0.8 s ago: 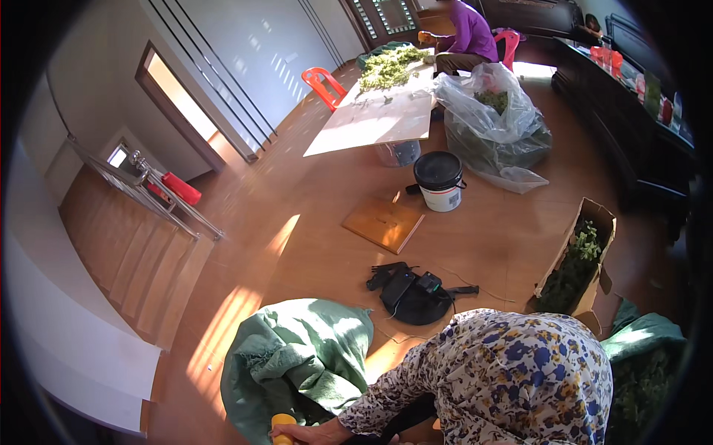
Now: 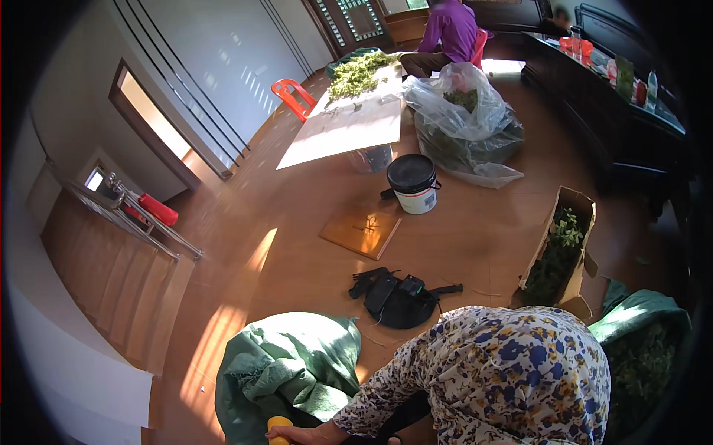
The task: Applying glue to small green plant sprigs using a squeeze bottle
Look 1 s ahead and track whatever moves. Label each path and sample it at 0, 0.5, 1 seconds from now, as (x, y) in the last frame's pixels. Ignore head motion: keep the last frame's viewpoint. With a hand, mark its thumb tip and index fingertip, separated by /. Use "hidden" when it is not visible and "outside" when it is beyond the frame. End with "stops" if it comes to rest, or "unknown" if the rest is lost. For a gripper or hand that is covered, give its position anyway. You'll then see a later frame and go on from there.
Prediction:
yellow glue squeeze bottle: (280, 432) (288, 442) outside
left hand: (337, 443)/(319, 436) outside outside
right hand: (269, 435)/outside (276, 436)/outside outside

